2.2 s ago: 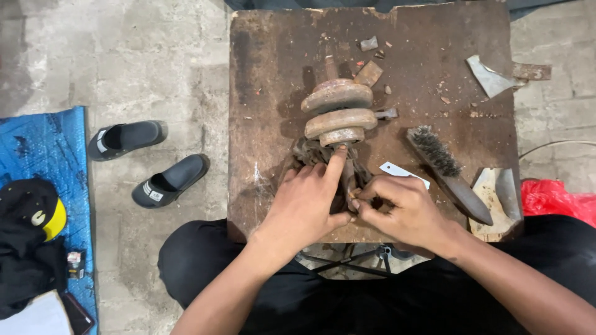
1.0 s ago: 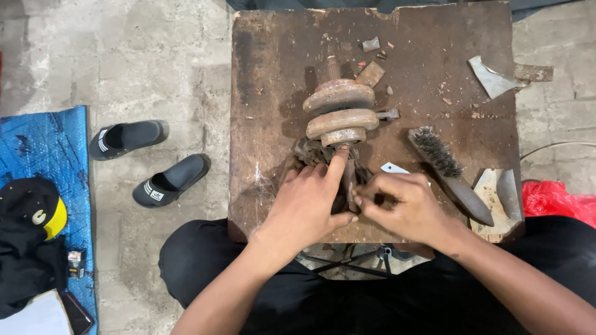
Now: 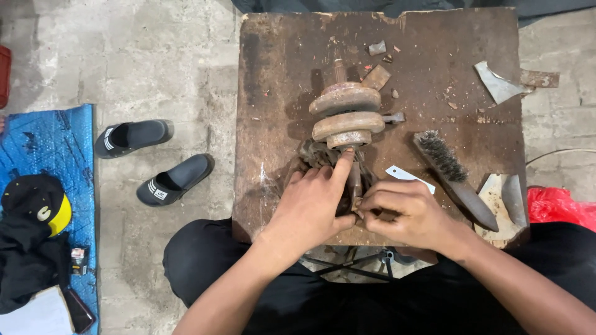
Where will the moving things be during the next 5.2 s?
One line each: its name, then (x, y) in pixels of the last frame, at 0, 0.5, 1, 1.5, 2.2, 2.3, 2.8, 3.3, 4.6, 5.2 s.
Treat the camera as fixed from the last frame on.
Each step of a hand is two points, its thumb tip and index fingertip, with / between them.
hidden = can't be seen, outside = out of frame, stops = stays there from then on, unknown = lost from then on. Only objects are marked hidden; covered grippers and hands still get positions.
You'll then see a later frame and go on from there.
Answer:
small folded brown sandpaper piece: (358, 207) (361, 201) (362, 192) (358, 198) (358, 202) (358, 201) (359, 195) (359, 201) (367, 193) (383, 199)
right hand: (363, 211)/(366, 217) (371, 208)/(368, 211) (368, 199)/(362, 192) (364, 206)/(353, 197) (363, 210)/(350, 204) (365, 205)/(351, 199) (365, 202)/(354, 195) (364, 206)/(352, 197) (375, 210)/(365, 198) (383, 214)/(381, 208)

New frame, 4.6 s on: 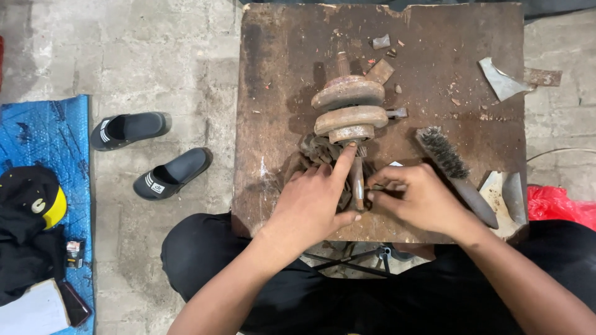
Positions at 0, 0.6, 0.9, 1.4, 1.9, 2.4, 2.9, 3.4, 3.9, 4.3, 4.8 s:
small folded brown sandpaper piece: (370, 189) (385, 196) (385, 193) (368, 208) (381, 198) (383, 204) (368, 200) (376, 204) (369, 203) (368, 200) (378, 196)
right hand: (377, 206)/(367, 194) (385, 211)/(383, 204) (389, 208)/(383, 195) (371, 221)/(369, 218) (386, 208)/(382, 204) (388, 207)/(397, 212) (366, 206)/(364, 202) (383, 214)/(381, 206) (368, 212)/(367, 212) (375, 205)/(371, 199) (383, 200)/(382, 197)

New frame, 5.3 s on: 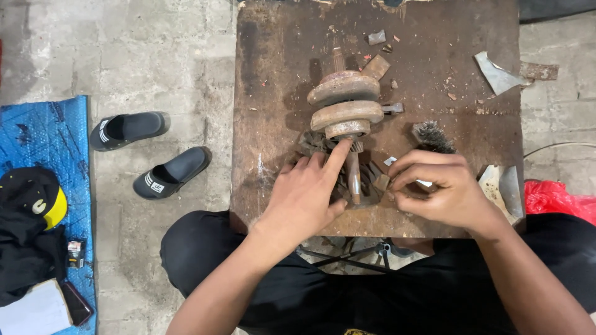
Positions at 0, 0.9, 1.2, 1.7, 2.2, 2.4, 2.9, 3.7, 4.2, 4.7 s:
small folded brown sandpaper piece: (383, 183) (417, 165) (405, 173) (397, 214) (387, 187) (383, 183) (392, 159) (384, 170) (390, 170) (393, 169)
dirty brown rag: (317, 150) (317, 150) (394, 179) (397, 180) (396, 180) (394, 181) (408, 186) (398, 188) (392, 191) (403, 187)
left hand: (341, 206)/(344, 141) (367, 205)/(378, 193) (390, 184)/(389, 177) (382, 175)/(380, 170) (377, 174)/(382, 156) (376, 172)/(380, 155) (389, 181)/(398, 158) (374, 163)/(379, 151) (369, 164)/(372, 146) (380, 178)/(391, 154)
right hand: (393, 189)/(392, 192) (419, 170)/(425, 167) (409, 180)/(410, 166) (398, 220)/(396, 214) (394, 191)/(394, 186) (389, 186)/(391, 181) (397, 163)/(399, 156) (388, 171)/(392, 167) (393, 173)/(394, 177) (400, 169)/(401, 176)

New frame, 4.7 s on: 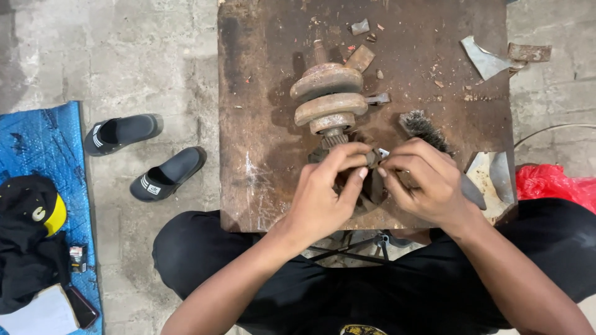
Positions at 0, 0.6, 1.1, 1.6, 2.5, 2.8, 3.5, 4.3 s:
small folded brown sandpaper piece: (377, 163) (368, 175) (356, 186) (360, 175) (351, 180) (349, 180) (348, 178) (344, 182)
dirty brown rag: (370, 184) (358, 181) (330, 188) (340, 196) (334, 171) (332, 172) (335, 185) (336, 185)
left hand: (363, 172)/(373, 148) (348, 170)/(352, 162) (321, 209)/(318, 182) (322, 182)/(324, 178) (327, 182)/(322, 190) (329, 182)/(326, 188) (328, 183)/(327, 182) (328, 186)/(327, 181)
right hand: (384, 163)/(385, 170) (379, 180)/(376, 176) (362, 189)/(358, 185) (356, 187)/(357, 171) (348, 193)/(353, 197) (348, 192)/(350, 195) (346, 193)/(350, 194) (343, 193)/(346, 196)

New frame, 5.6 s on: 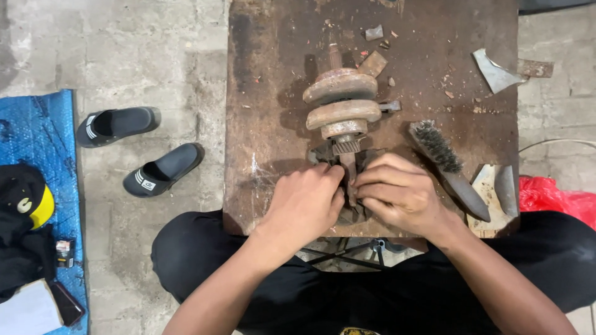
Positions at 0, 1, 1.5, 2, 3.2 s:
small folded brown sandpaper piece: (355, 189) (358, 198) (361, 191) (362, 194) (359, 206)
left hand: (338, 192)/(336, 183) (338, 196)/(336, 186) (342, 211)/(334, 192) (348, 214)/(334, 188) (346, 215)/(333, 188)
right hand: (355, 192)/(358, 200) (364, 190)/(361, 202) (371, 188)/(366, 193) (372, 192)/(368, 192) (368, 206)/(364, 211)

